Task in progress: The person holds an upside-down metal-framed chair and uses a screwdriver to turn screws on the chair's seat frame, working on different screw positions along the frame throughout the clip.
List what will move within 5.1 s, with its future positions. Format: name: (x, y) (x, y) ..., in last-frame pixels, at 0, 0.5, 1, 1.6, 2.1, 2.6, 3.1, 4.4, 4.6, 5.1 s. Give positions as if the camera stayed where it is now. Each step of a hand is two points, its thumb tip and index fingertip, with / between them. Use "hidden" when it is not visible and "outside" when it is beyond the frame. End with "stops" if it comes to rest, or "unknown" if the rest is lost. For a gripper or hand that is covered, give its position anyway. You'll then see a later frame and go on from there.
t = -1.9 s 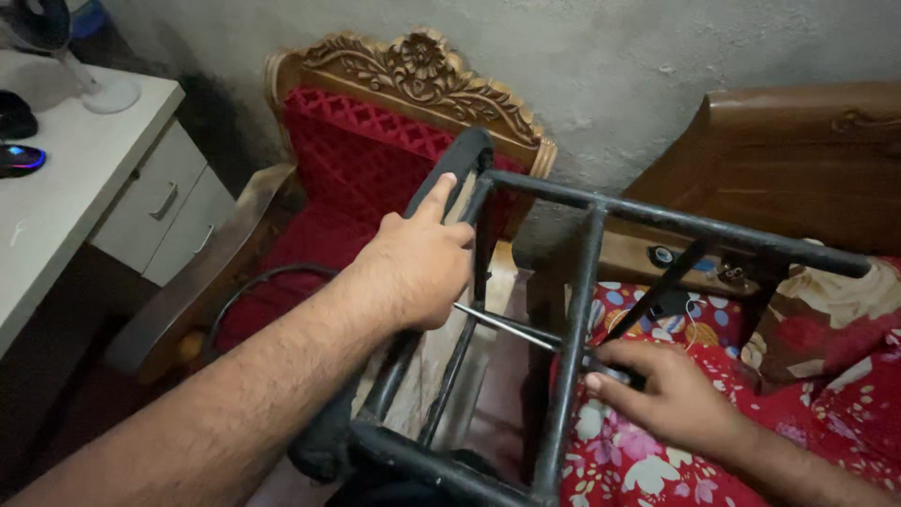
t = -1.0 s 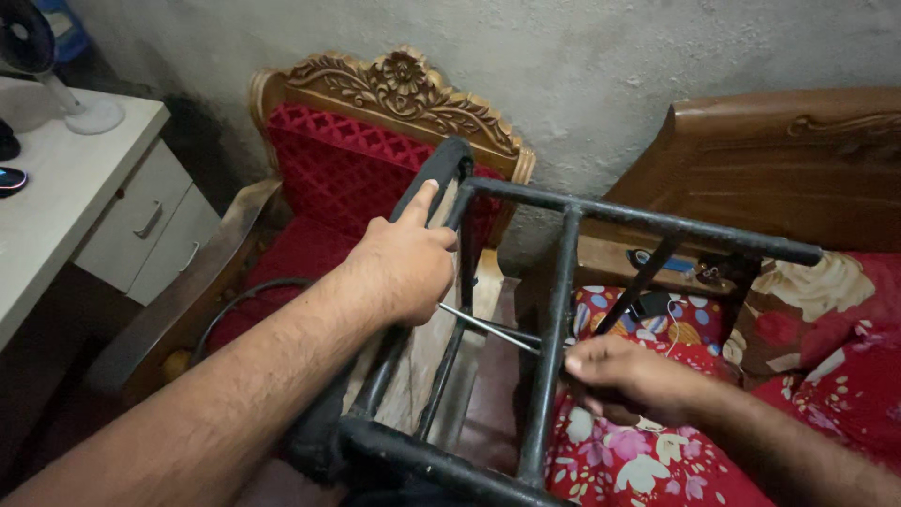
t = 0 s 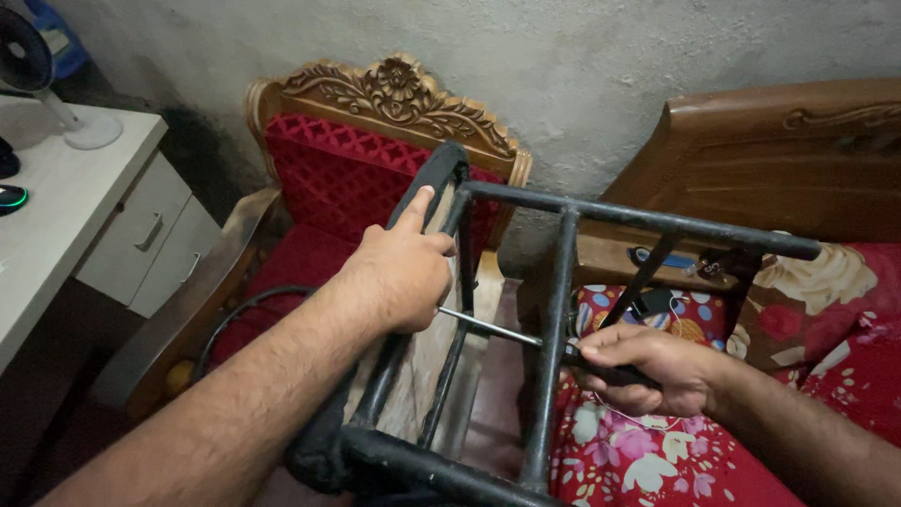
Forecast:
left hand: (410, 305)/(427, 294) (415, 310)/(433, 300) (415, 312)/(431, 298) (418, 308)/(431, 292) (419, 308)/(435, 292) (425, 317)/(440, 289) (421, 264)/(454, 239) (417, 298)/(439, 297) stops
right hand: (589, 347)/(587, 378) (576, 367)/(569, 336) (576, 364)/(573, 342) (578, 358)/(579, 379) (586, 362)/(569, 368) (574, 372)/(558, 348) (583, 362)/(589, 387) (578, 371)/(560, 359) (582, 373)/(570, 333) (583, 372)/(562, 362)

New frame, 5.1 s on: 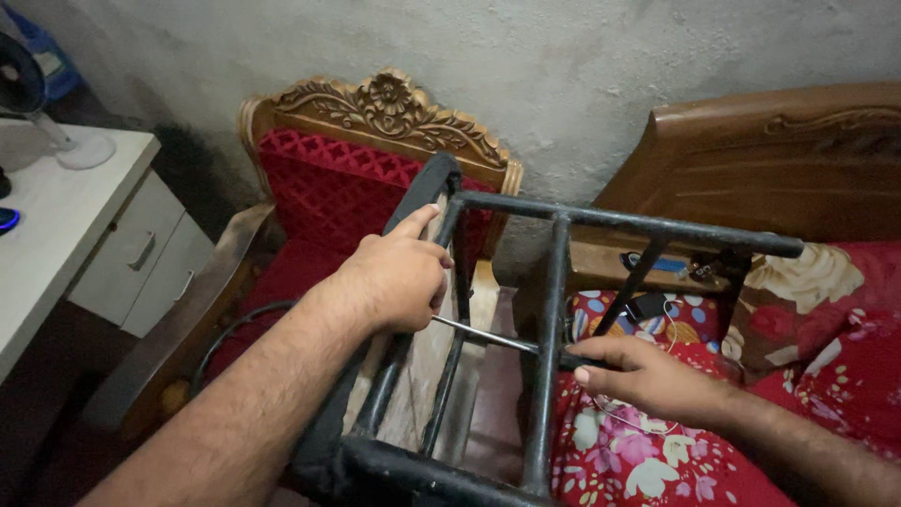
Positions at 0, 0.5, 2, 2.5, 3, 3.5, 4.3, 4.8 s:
black-handled screwdriver: (539, 351) (519, 363) (538, 339) (535, 354) (526, 353) (519, 347) (533, 344) (537, 356)
black metal-framed chair: (487, 346) (475, 341) (483, 342) (485, 341) (479, 341) (470, 339) (478, 342) (481, 343)
left hand: (418, 314)/(433, 309) (406, 311)/(420, 303) (412, 315)/(429, 313) (414, 313)/(433, 312) (407, 318)/(420, 315) (400, 314)/(417, 312) (408, 317)/(425, 315) (413, 316)/(426, 314)
right hand: (582, 378)/(561, 369) (562, 381)/(552, 393) (578, 370)/(574, 344) (573, 364)/(562, 393) (562, 372)/(559, 391) (556, 376)/(554, 357) (566, 363)/(555, 355) (589, 359)/(570, 376)

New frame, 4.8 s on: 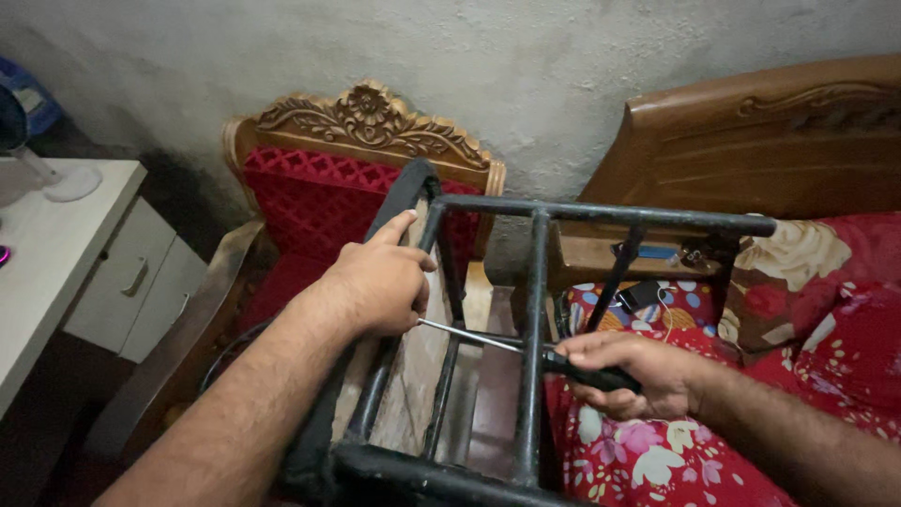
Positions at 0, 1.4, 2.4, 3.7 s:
right hand: (580, 351)/(563, 369) (586, 340)/(565, 342) (613, 315)/(574, 331) (577, 376)/(567, 343)

